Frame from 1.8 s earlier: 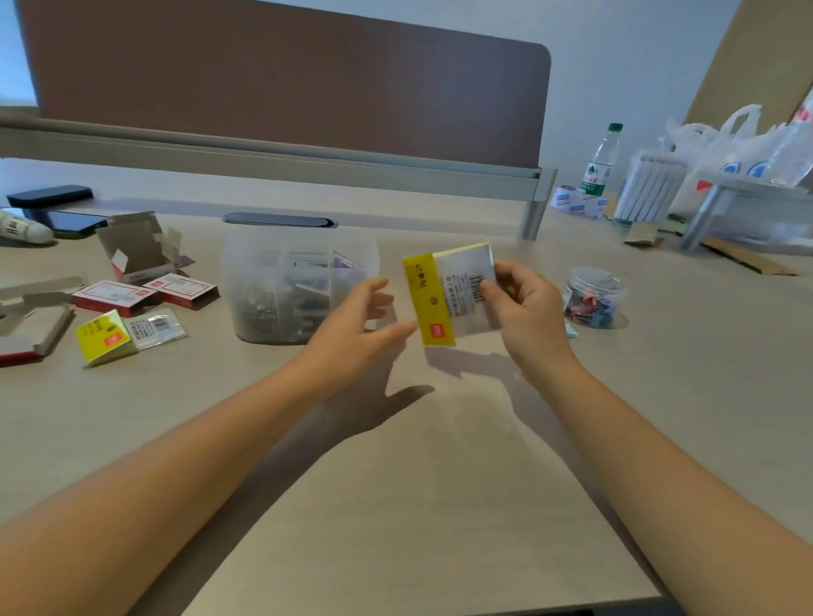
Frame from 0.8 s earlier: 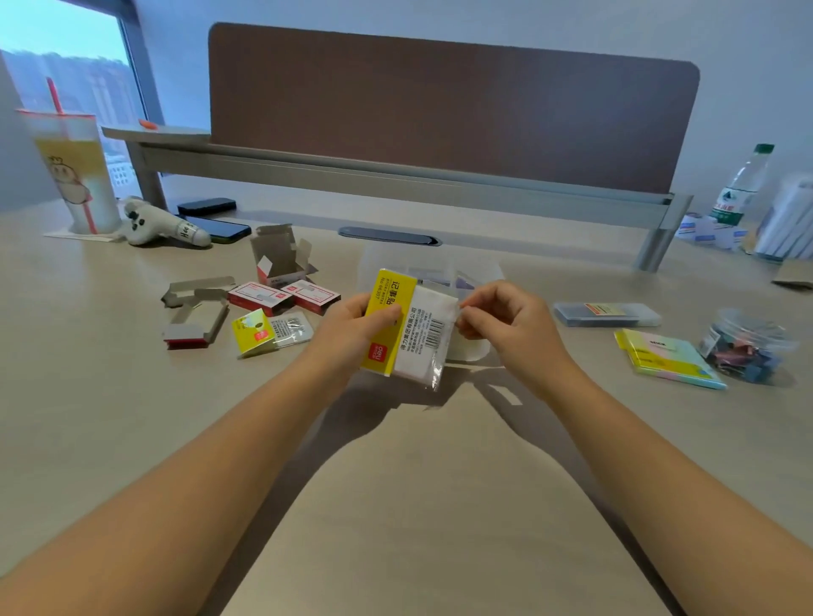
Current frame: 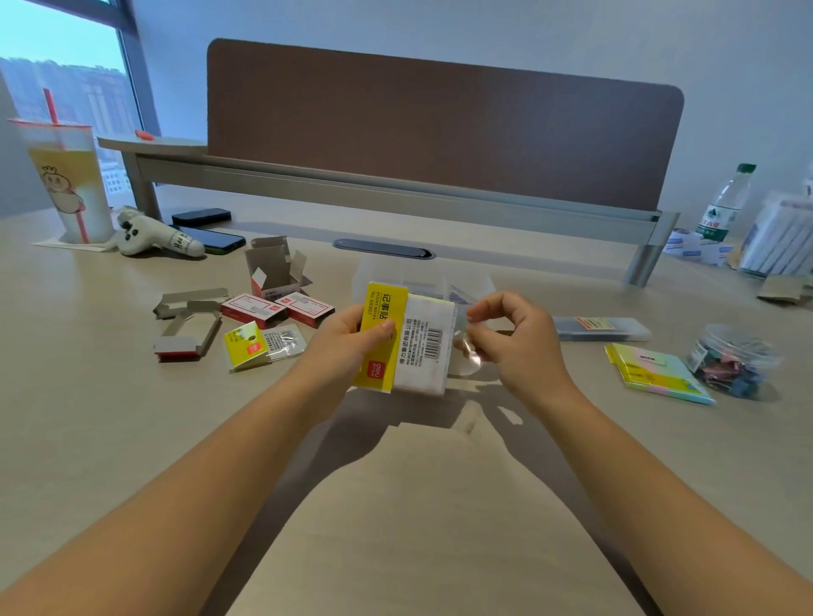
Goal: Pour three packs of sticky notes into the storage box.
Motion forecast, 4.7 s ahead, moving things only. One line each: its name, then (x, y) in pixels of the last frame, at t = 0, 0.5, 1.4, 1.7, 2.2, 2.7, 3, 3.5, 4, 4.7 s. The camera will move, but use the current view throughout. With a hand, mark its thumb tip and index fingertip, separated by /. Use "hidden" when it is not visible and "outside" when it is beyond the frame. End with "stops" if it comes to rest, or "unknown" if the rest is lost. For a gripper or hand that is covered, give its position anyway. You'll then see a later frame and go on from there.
sticky note packet with yellow header: (405, 340) (408, 325) (365, 250) (347, 245) (347, 254) (360, 249) (367, 234) (372, 238) (373, 218) (337, 235)
yellow sticky note pad: hidden hidden (416, 221) (440, 216) (422, 277) (427, 285) (420, 277) stops
left hand: (391, 310)/(403, 307) (388, 301)/(404, 291) (346, 226)/(358, 222) (329, 221)/(340, 220) (330, 233)/(340, 233) (346, 231)/(349, 228) (364, 223)/(367, 218) (355, 220)/(363, 217) (355, 200)/(371, 197) (318, 214)/(332, 215)
right hand: (465, 317)/(464, 311) (441, 296)/(446, 308) (434, 210)/(428, 219) (463, 192)/(458, 206) (417, 252)/(417, 257) (421, 255)/(420, 250) (398, 234)/(409, 223) (428, 230)/(423, 230) (404, 227)/(404, 227) (446, 204)/(439, 212)

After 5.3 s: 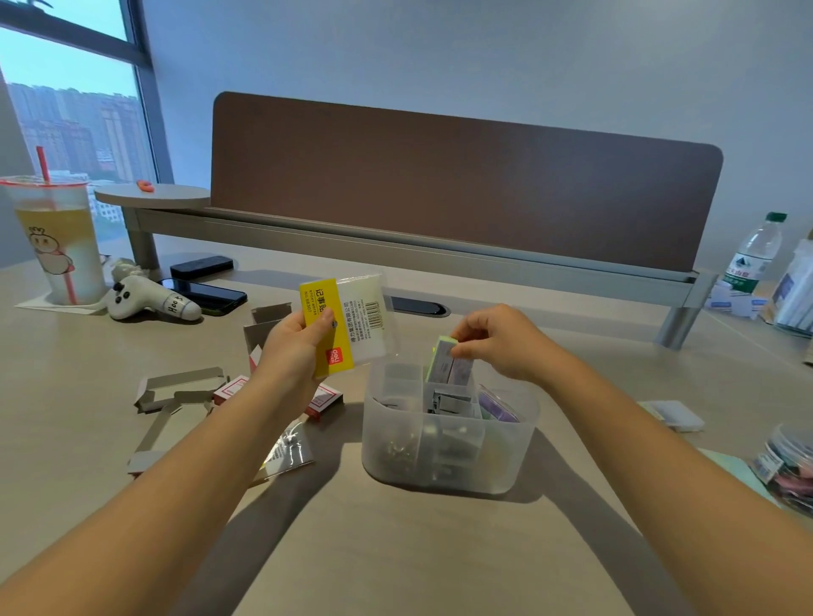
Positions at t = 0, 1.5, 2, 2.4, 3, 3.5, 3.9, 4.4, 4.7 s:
sticky note packet with yellow header: (344, 324) (259, 440) (235, 446) stops
sticky note packet with yellow header: (737, 472) (737, 472) (737, 472) (720, 485) (680, 511) (631, 519) (532, 499) (460, 485) (459, 483)
left hand: (327, 308)/(341, 306) (292, 486)/(275, 422) (530, 564)/(529, 496) (626, 592)/(604, 511) (623, 594)/(597, 511) (604, 504)/(605, 497) (532, 436)/(538, 438) (449, 409)/(455, 419) (448, 412)/(453, 421)
right hand: (444, 342)/(442, 339) (374, 582)/(369, 518) (619, 532)/(612, 493) (698, 507)/(711, 458) (679, 536)/(675, 489) (682, 475)/(668, 503) (589, 445)/(575, 408) (529, 429)/(524, 449) (517, 436)/(520, 450)

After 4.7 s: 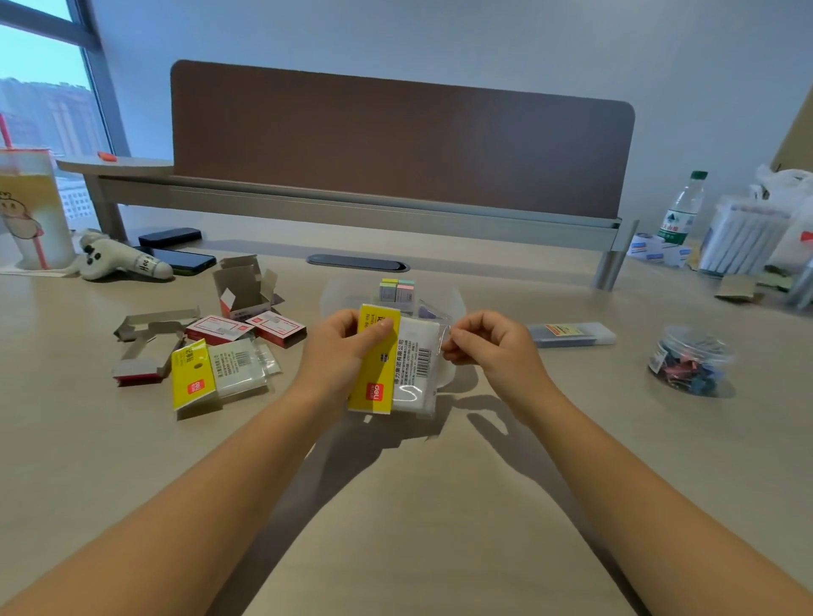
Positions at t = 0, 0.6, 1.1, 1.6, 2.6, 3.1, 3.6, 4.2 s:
sticky note packet with yellow header: (396, 362) (395, 358) (407, 358) (344, 338) (318, 315) (339, 293) (354, 299) (331, 278)
yellow sticky note pad: hidden hidden hidden (437, 300) (397, 294) (384, 282) stops
left hand: (386, 309)/(390, 313) (378, 305)/(385, 308) (384, 310)/(396, 307) (323, 292)/(328, 295) (300, 279)/(309, 282) (319, 268)/(327, 268) (342, 292)/(334, 268) (320, 281)/(322, 260)
right hand: (445, 328)/(445, 333) (458, 335)/(452, 330) (435, 333)/(425, 337) (464, 277)/(454, 293) (388, 281)/(393, 272) (372, 290)/(390, 268) (410, 265)/(408, 264) (377, 276)/(373, 281)

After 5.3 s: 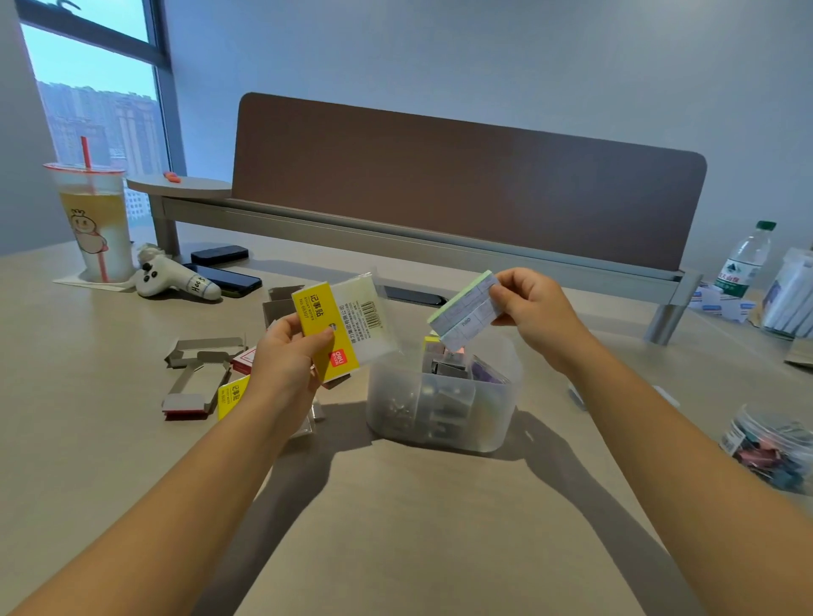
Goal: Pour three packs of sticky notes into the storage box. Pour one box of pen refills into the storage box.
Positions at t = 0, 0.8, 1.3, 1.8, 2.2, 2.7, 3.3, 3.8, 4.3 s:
sticky note packet with yellow header: (344, 326) (341, 332) (345, 339) (288, 378) (290, 375) (295, 367) stops
green sticky note pad: (465, 311) (450, 332) (458, 338) stops
clear plastic pen refill case: (662, 396) (662, 396) (662, 396) (662, 396) (662, 396) (662, 396) (644, 414) (625, 437) (601, 448)
left hand: (328, 326)/(326, 310) (328, 333)/(325, 317) (330, 335)/(303, 308) (275, 372)/(243, 336) (328, 432)/(309, 378) (364, 431)/(357, 373) (559, 567)/(534, 479) (552, 550)/(532, 471) (537, 537)/(522, 476)
right hand: (491, 278)/(480, 287) (455, 299)/(448, 301) (436, 337)/(438, 324) (378, 490)/(372, 439) (375, 499)/(372, 442) (474, 486)/(468, 454) (576, 433)/(588, 400) (571, 452)/(581, 432) (582, 466)/(601, 437)

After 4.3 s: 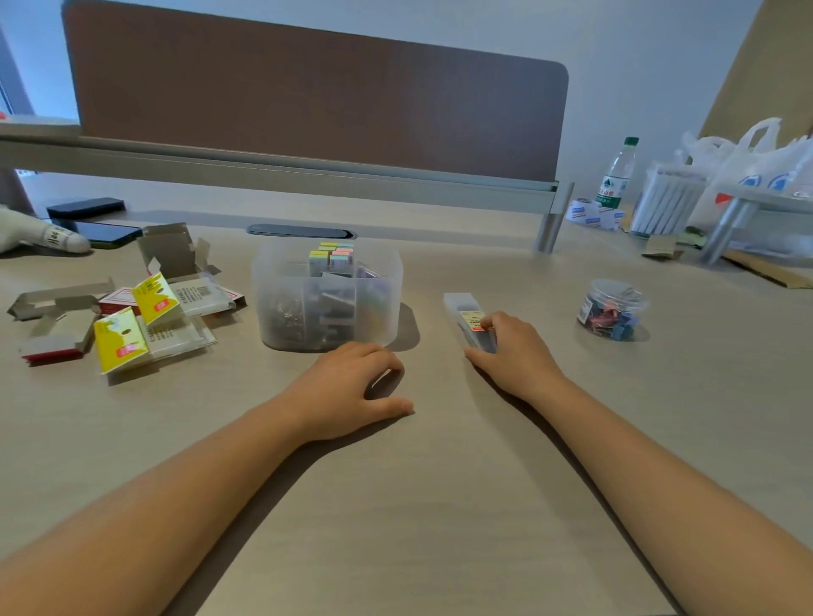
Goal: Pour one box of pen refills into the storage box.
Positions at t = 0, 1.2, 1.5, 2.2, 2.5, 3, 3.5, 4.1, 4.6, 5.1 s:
clear plastic pen refill case: (471, 323) (356, 335) (352, 334) (346, 335) (357, 344) (373, 365) (328, 348) (352, 405) (343, 383) (340, 392)
bunch of black pen refills: hidden hidden hidden (359, 345) (374, 357) (389, 380) (352, 357) (368, 392) (349, 363) (336, 366)
left hand: (418, 401)/(410, 361) (355, 330)/(343, 305) (354, 326)/(336, 305) (343, 336)/(327, 306) (339, 345)/(317, 283) (349, 383)/(338, 281) (327, 377)/(274, 292) (342, 353)/(356, 343) (316, 356)/(307, 294) (323, 398)/(322, 298)
right hand: (464, 346)/(482, 322) (369, 347)/(367, 331) (369, 342)/(363, 341) (371, 350)/(357, 327) (390, 324)/(384, 339) (396, 316)/(409, 338) (386, 347)/(391, 338) (378, 346)/(378, 340) (358, 375)/(359, 344) (363, 347)/(343, 353)

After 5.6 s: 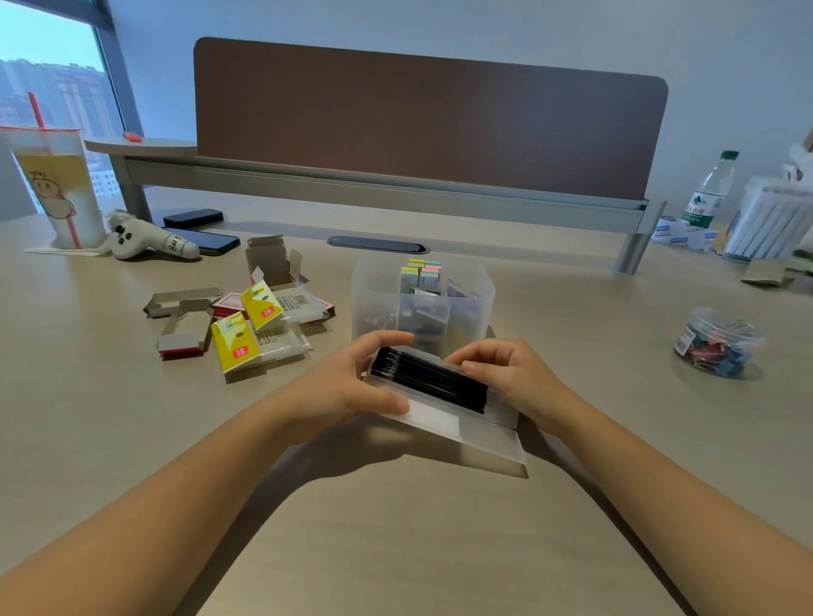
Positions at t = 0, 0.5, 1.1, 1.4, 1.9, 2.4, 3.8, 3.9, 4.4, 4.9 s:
clear plastic pen refill case: (445, 399) (430, 389) (431, 392) (430, 391) (439, 395) (434, 391) (316, 336) (312, 333) (318, 335) (279, 302)
bunch of black pen refills: (432, 378) (429, 370) (427, 375) (427, 373) (432, 372) (434, 357) (423, 193) (413, 203) (377, 252) (368, 252)
left hand: (412, 407)/(424, 337) (423, 412)/(417, 331) (418, 408)/(416, 332) (417, 407)/(416, 334) (410, 400)/(419, 334) (416, 391)/(417, 339) (295, 275)/(286, 287) (290, 274)/(279, 289) (292, 279)/(289, 291) (240, 269)/(228, 275)
right hand: (454, 359)/(437, 361) (440, 371)/(439, 351) (441, 381)/(432, 362) (438, 387)/(428, 373) (440, 395)/(431, 381) (449, 394)/(434, 384) (389, 195)/(391, 213) (380, 210)/(383, 220) (357, 255)/(367, 255) (366, 252)/(376, 228)

